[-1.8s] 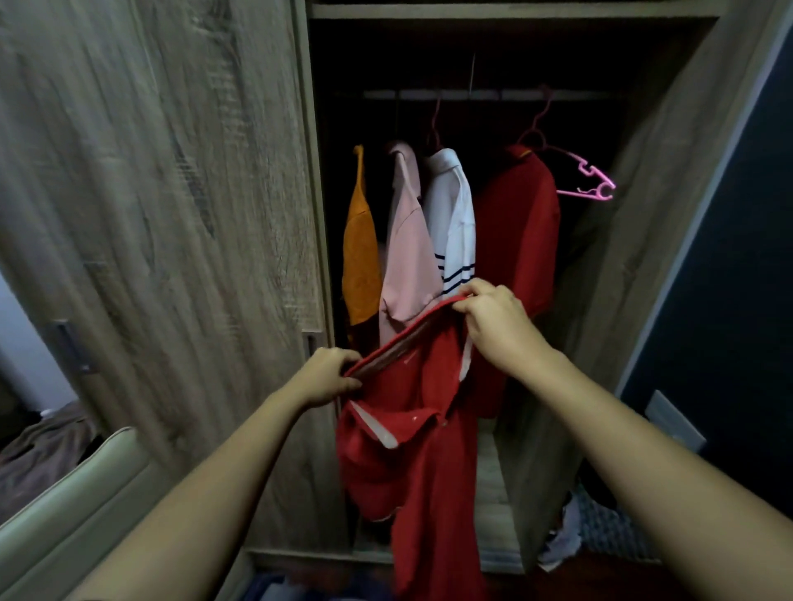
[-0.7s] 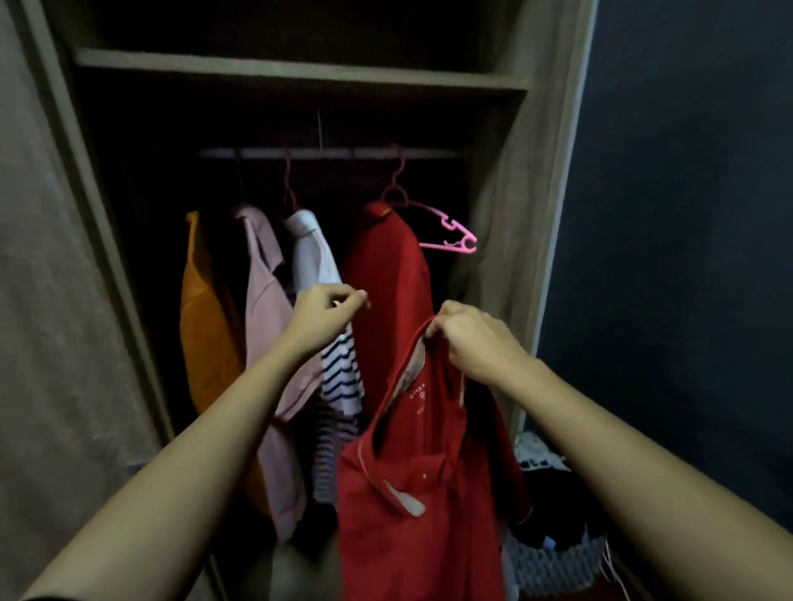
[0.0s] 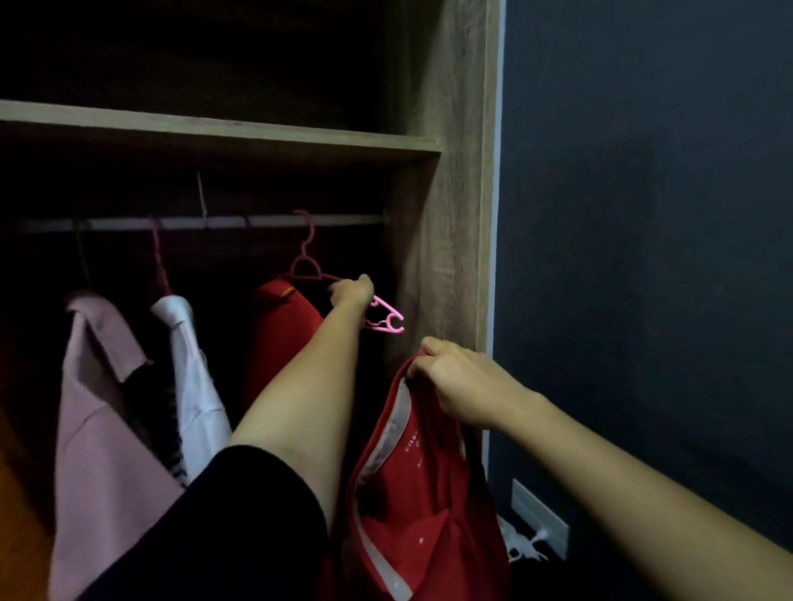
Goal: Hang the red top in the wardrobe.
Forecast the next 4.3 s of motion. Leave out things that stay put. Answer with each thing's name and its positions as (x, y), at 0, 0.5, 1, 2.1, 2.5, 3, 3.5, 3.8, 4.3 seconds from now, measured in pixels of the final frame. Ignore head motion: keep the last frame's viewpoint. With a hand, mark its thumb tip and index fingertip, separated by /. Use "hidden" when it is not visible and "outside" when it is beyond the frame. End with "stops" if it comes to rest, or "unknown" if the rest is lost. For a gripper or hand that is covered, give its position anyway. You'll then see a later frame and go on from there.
red polo shirt with white trim: (434, 527) (410, 493) outside outside outside outside outside outside outside
pink plastic hanger: (316, 283) (327, 243) (244, 328) outside outside outside outside outside (148, 594)
left hand: (365, 279)/(347, 291) (373, 263)/(377, 251) (186, 375)/(210, 361) outside outside outside outside outside outside
right hand: (438, 376)/(406, 364) (432, 376)/(399, 356) (393, 475)/(357, 436) outside outside/(158, 556) outside/(333, 544) outside/(337, 576) outside/(293, 567) (226, 567)/(294, 535)

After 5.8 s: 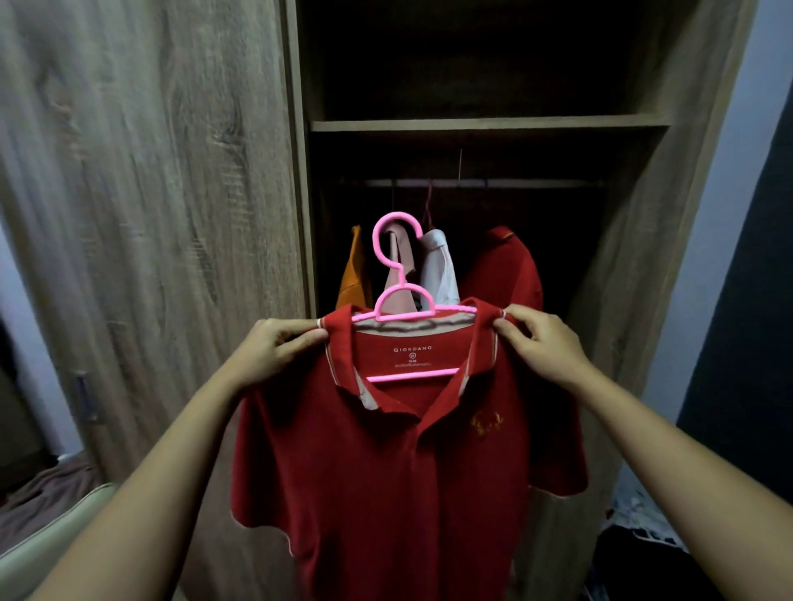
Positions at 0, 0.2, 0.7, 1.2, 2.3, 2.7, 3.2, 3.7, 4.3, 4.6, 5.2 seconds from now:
red polo shirt with white trim: (415, 477) (410, 491) (417, 491) (426, 503) (560, 411) (600, 335) (574, 295) (574, 261) (562, 248) (609, 295) (609, 295)
pink plastic hanger: (406, 320) (408, 327) (425, 321) (430, 319) (597, 294) (593, 263) (570, 245) (556, 198) (535, 213) (538, 202) hidden
left hand: (325, 335)/(340, 327) (320, 350)/(333, 350) (313, 355)/(313, 347) (289, 378)/(313, 338) (511, 285)/(507, 274) (545, 262)/(542, 239) (501, 273)/(501, 236) (527, 288)/(518, 252) (525, 278)/(508, 241) (488, 284)/(474, 258) outside/(234, 593)
right hand: (494, 320)/(497, 328) (491, 323)/(493, 327) (498, 323)/(497, 324) (497, 309)/(493, 316) (552, 325)/(569, 303) (584, 278)/(593, 274) (586, 243)/(588, 220) (567, 206)/(563, 199) (543, 221)/(542, 205) (520, 228)/(517, 213) (304, 588)/(304, 549)

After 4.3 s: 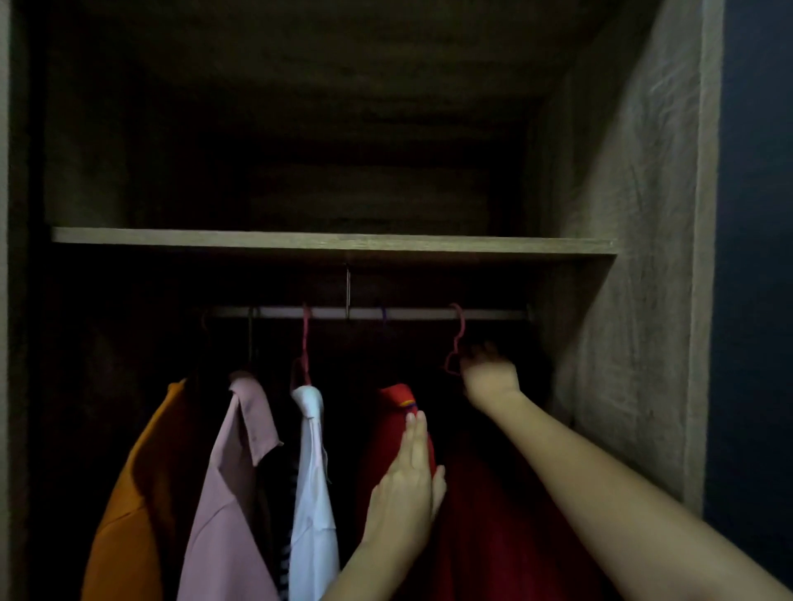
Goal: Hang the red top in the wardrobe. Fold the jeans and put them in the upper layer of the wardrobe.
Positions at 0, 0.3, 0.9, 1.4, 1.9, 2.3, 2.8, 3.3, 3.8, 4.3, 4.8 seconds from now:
left hand: (447, 476)/(416, 411) (378, 515)/(355, 456) unknown
right hand: (467, 371)/(463, 346) (432, 396)/(426, 369) unknown

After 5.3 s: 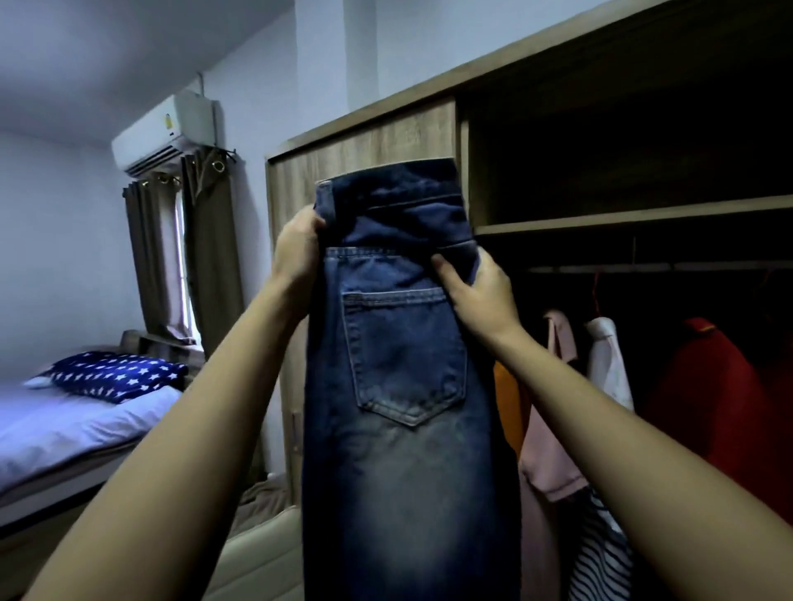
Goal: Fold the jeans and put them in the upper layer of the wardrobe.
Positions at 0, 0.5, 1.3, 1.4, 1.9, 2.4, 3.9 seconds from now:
blue denim jeans: (406, 397) (357, 424) (309, 448) (300, 454) (286, 468) (323, 593) (244, 560)
left hand: (327, 214)/(356, 226) (288, 192)/(279, 215) (214, 202)/(221, 214) (213, 209)/(221, 220) (193, 251)/(239, 279) (254, 502)/(266, 486) (181, 403)/(171, 370)
right hand: (432, 259)/(443, 253) (409, 348)/(400, 336) (386, 491)/(383, 453) (380, 498)/(373, 469) (360, 437)/(352, 431) (397, 475)/(391, 463) (346, 506)/(344, 485)

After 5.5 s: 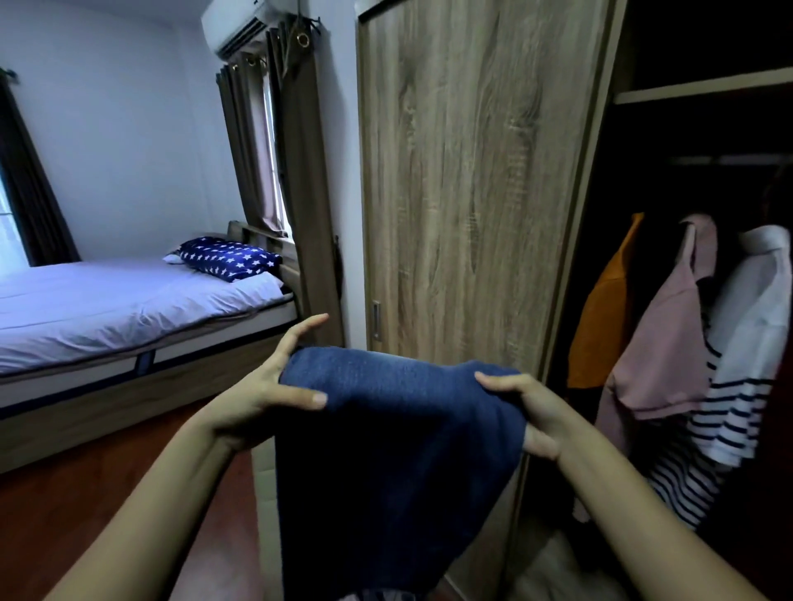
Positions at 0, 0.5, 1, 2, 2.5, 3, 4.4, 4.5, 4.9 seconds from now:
blue denim jeans: (390, 452) (394, 450) (398, 448) (355, 443) (378, 444) (407, 452) (417, 361) (422, 374) (436, 411)

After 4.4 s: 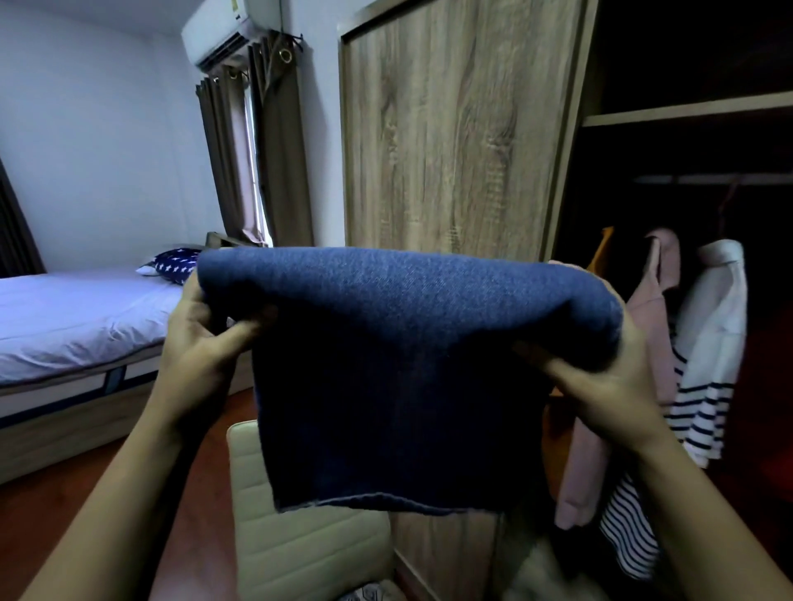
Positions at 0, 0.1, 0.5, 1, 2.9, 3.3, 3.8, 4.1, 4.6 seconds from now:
blue denim jeans: (403, 372) (408, 384) (421, 420) (390, 460) (701, 205) outside outside outside outside
left hand: (281, 306)/(264, 260) (281, 313)/(271, 276) (284, 308)/(289, 308) (294, 335)/(321, 354) (581, 260)/(576, 156) (738, 59)/outside outside outside outside
right hand: (531, 351)/(537, 285) (536, 337)/(530, 304) (533, 307)/(527, 300) (474, 427)/(465, 399) outside outside outside outside outside

